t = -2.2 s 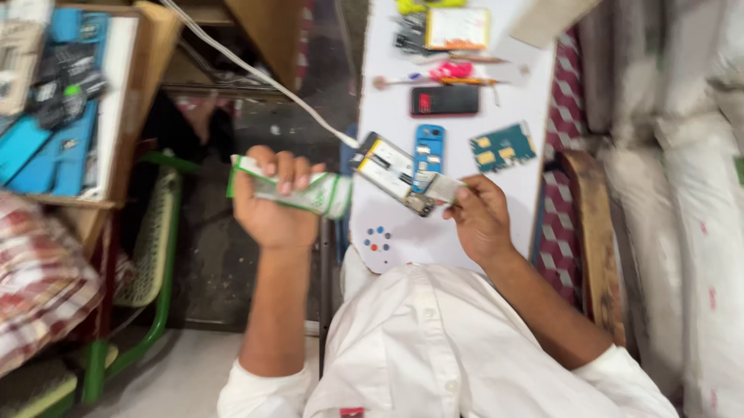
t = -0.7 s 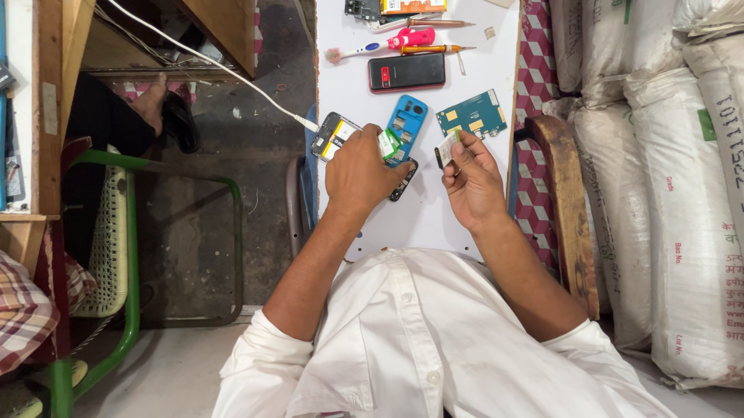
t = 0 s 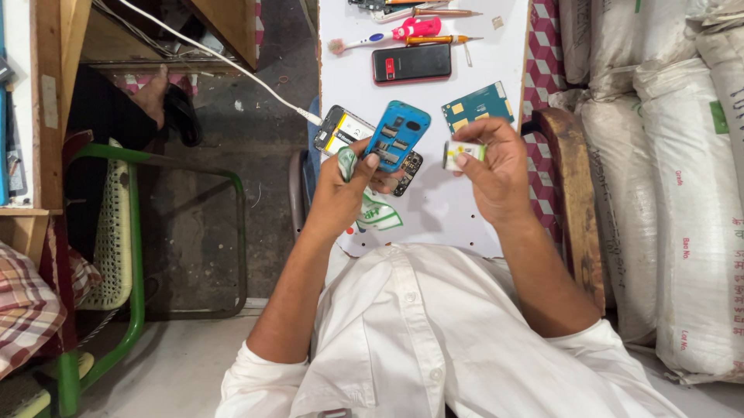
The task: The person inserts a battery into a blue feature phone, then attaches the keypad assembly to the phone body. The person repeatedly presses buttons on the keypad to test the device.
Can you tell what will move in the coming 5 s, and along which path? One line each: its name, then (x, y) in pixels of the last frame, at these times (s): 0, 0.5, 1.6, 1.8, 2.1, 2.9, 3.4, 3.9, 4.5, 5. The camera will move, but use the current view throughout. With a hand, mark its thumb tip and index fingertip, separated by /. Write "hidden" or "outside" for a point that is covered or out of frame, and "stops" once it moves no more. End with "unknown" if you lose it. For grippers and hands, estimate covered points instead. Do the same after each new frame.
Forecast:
small white and green phone battery: (464, 156) (402, 141) (389, 143) (389, 143) (390, 141) (391, 144) (398, 144) stops
green and white plastic packet: (367, 200) (373, 208) (377, 210) (377, 210) (377, 211) (378, 212) stops
left hand: (376, 154)/(391, 139) (381, 167)/(386, 140) (381, 168)/(380, 141) (380, 170)/(380, 143) (379, 169)/(378, 142) (381, 171)/(380, 144) (388, 177)/(384, 143) stops
right hand: (460, 156)/(471, 133) (397, 147)/(400, 119) (389, 193)/(393, 119) (391, 192)/(394, 118) (388, 191)/(399, 116) (387, 194)/(401, 118) (402, 169)/(409, 121) (404, 171)/(409, 123) stops

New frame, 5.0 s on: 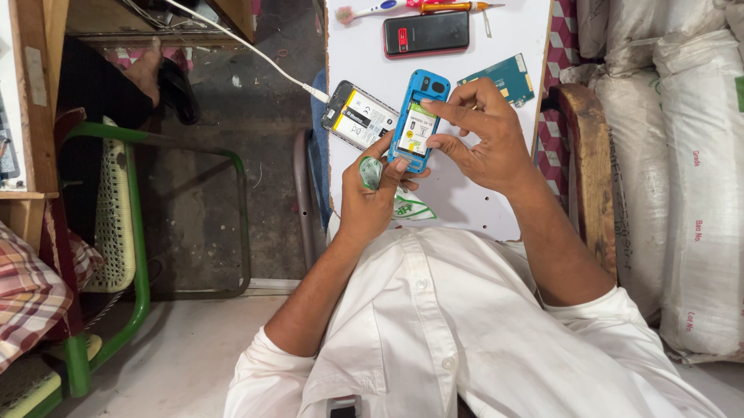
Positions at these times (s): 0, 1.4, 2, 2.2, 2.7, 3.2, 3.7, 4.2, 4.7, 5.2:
blue feature phone: (418, 121) (417, 119) (454, 135) (452, 141) (448, 144) (449, 151) (450, 152) (449, 151) (454, 152) (456, 151)
green and white plastic packet: (399, 200) (401, 200) (399, 164) (415, 158) (407, 155) (407, 161) (414, 161) stops
left hand: (405, 160)/(400, 128) (408, 165)/(401, 127) (425, 148)/(430, 112) (441, 140)/(449, 110) (442, 145)/(445, 121) (440, 150)/(443, 132) (445, 151)/(448, 135) stops
right hand: (424, 151)/(425, 109) (415, 174)/(426, 106) (502, 151)/(451, 123) (501, 152)/(451, 131) (497, 152)/(453, 137) (489, 162)/(448, 148) (487, 161)/(445, 148) (485, 158)/(443, 145) (491, 161)/(444, 143) (494, 159)/(449, 145)

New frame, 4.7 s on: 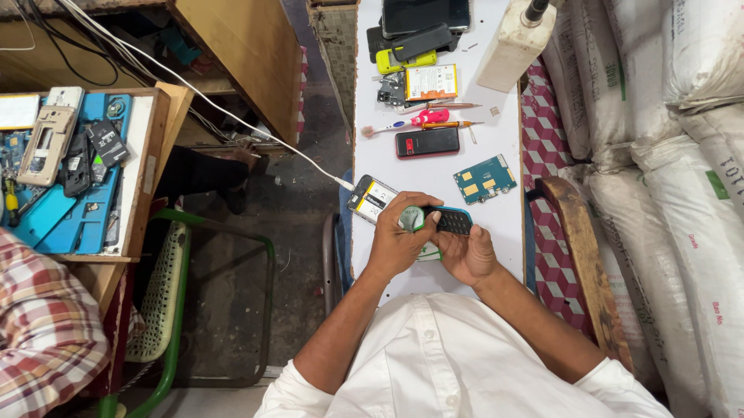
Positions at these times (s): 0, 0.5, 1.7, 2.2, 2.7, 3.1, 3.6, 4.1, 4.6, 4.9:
blue feature phone: (445, 219) (447, 219) (456, 210) (475, 202) (508, 190) (494, 195) (428, 221) (425, 222) stops
green and white plastic packet: (413, 223) (411, 218) (399, 222) (406, 243) (440, 269) (442, 270) (426, 263) stops
left hand: (438, 217)/(441, 205) (438, 216)/(440, 203) (413, 218)/(407, 201) (435, 264)/(405, 222) (443, 286)/(463, 254) (451, 288)/(461, 260) (426, 254)/(417, 205) (413, 238)/(418, 206) (415, 235)/(420, 209) (410, 231)/(419, 209)
right hand: (477, 227)/(439, 214) (480, 226)/(443, 215) (505, 227)/(446, 192) (520, 224)/(460, 178) (550, 222)/(499, 171) (536, 222)/(486, 176) (426, 257)/(433, 209) (417, 268)/(424, 213) stops

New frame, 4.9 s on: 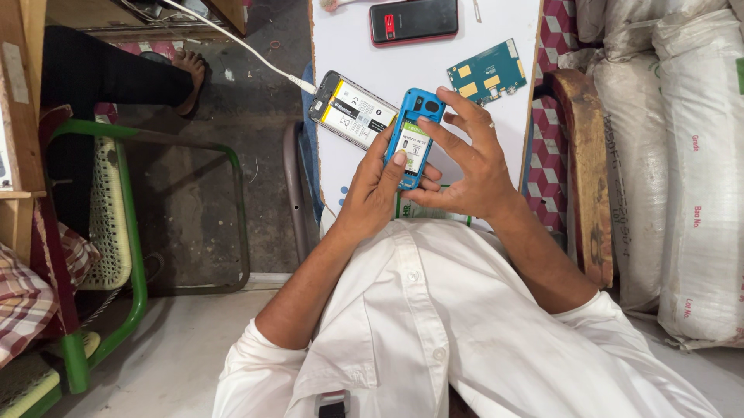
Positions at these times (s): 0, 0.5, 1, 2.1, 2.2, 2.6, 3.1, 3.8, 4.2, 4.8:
blue feature phone: (414, 139) (413, 139) (413, 139) (412, 142) (412, 141) (413, 142) (422, 142) (435, 156) (429, 158) (425, 149)
small white and green phone battery: (412, 147) (412, 147) (411, 148) (409, 151) (408, 151) (409, 152) (428, 148) hidden hidden hidden
left hand: (400, 152)/(411, 123) (405, 154)/(411, 119) (398, 151)/(410, 120) (402, 155)/(406, 122) (402, 153)/(406, 120) (404, 156)/(407, 120) (400, 158)/(414, 123) (433, 151)/(436, 131) (429, 153)/(432, 138) (426, 144)/(428, 131)
right hand: (403, 197)/(418, 125) (403, 196)/(418, 125) (400, 195)/(417, 126) (405, 185)/(420, 130) (405, 178)/(418, 129) (403, 178)/(419, 130) (420, 193)/(433, 130) (493, 166)/(434, 144) (480, 168)/(428, 149) (472, 159)/(427, 146)

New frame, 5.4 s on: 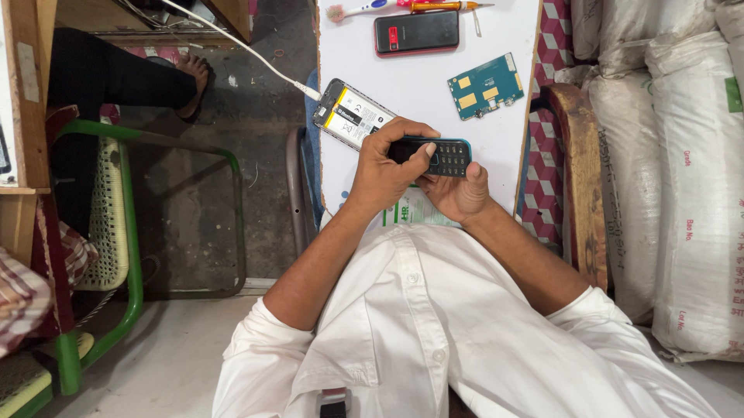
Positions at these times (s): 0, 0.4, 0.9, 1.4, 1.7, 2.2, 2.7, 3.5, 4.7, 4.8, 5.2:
blue feature phone: (430, 156) (429, 155) (429, 155) (432, 157) (432, 156) (437, 154) (437, 155) (431, 151) (420, 136) (419, 136) (422, 166)
small white and green phone battery: hidden hidden hidden hidden hidden hidden hidden hidden (417, 146) (415, 146) (421, 170)
left hand: (430, 150)/(435, 139) (431, 150)/(435, 139) (432, 151)/(435, 139) (434, 151)/(437, 141) (434, 151)/(438, 140) (439, 149)/(442, 137) (440, 151)/(444, 140) (436, 145)/(441, 137) (414, 173)/(408, 121) (410, 170)/(407, 124) (410, 181)/(416, 153)
right hand: (474, 167)/(432, 157) (472, 165)/(435, 157) (473, 167)/(432, 155) (478, 167)/(432, 149) (479, 168)/(433, 151) (482, 164)/(435, 154) (480, 172)/(433, 155) (471, 169)/(425, 153) (405, 178)/(430, 124) (401, 191)/(430, 126) (426, 181)/(429, 139)

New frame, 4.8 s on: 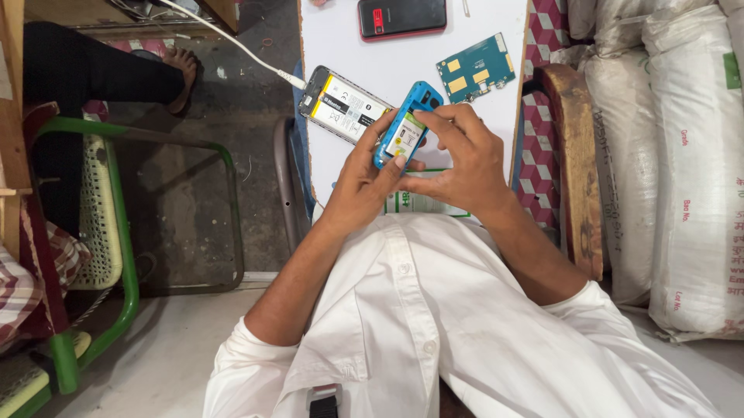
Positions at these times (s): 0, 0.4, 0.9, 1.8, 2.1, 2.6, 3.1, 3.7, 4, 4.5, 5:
blue feature phone: (408, 127) (412, 157) (405, 151) (407, 154) (407, 155) (407, 155) (408, 157) (407, 156) (428, 171) (430, 187) (409, 153)
small white and green phone battery: (405, 137) (411, 161) stops
left hand: (401, 162)/(396, 114) (400, 173)/(406, 144) (397, 161)/(385, 114) (397, 161)/(378, 113) (399, 163)/(379, 115) (399, 165)/(381, 117) (402, 168)/(384, 120) (403, 168)/(384, 121) (410, 189)/(411, 158) (415, 194)/(421, 182) (402, 166)/(391, 128)
right hand: (392, 183)/(418, 115) (417, 172)/(419, 129) (410, 167)/(419, 152) (407, 171)/(416, 154) (408, 172)/(417, 155) (408, 172)/(418, 156) (409, 175)/(418, 157) (410, 175)/(418, 156) (411, 175)/(421, 158) (413, 190)/(423, 160) (408, 171)/(414, 157)

